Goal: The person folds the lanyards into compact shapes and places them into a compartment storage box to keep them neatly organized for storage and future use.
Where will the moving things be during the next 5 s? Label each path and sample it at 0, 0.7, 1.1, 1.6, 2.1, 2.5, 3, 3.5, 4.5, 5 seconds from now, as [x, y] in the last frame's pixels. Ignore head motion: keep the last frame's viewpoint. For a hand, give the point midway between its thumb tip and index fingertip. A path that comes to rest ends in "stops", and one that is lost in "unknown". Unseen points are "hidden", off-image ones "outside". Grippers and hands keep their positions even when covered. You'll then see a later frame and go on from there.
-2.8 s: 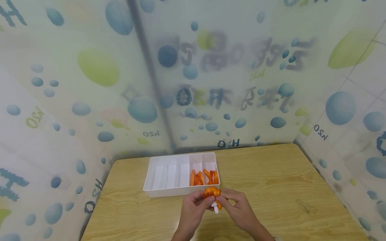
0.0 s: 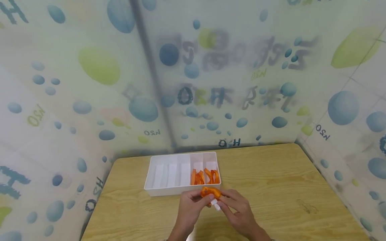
orange lanyard with white clip: [211, 195] [206, 190] [206, 190] [204, 190] [205, 190] [205, 190] [205, 189] [190, 179] [180, 172] [185, 177]
left hand: [210, 194] [204, 191] [204, 191] [205, 191] [207, 193] [205, 192] [203, 191] [188, 181] [177, 174] [180, 173]
right hand: [213, 201] [214, 193] [211, 195] [209, 198] [210, 197] [210, 197] [214, 191] [220, 179] [215, 179] [214, 179]

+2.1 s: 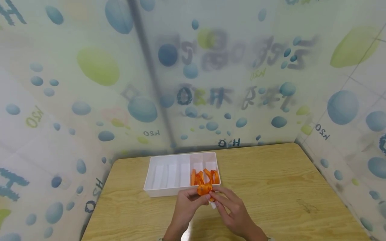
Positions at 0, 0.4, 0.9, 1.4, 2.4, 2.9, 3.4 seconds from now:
orange lanyard with white clip: [205, 191] [204, 190] [204, 190] [190, 179] [179, 172] [185, 178] hidden
left hand: [206, 193] [205, 193] [203, 192] [187, 182] [177, 174] [180, 173] unknown
right hand: [210, 198] [210, 198] [214, 191] [220, 180] [214, 180] [214, 180] unknown

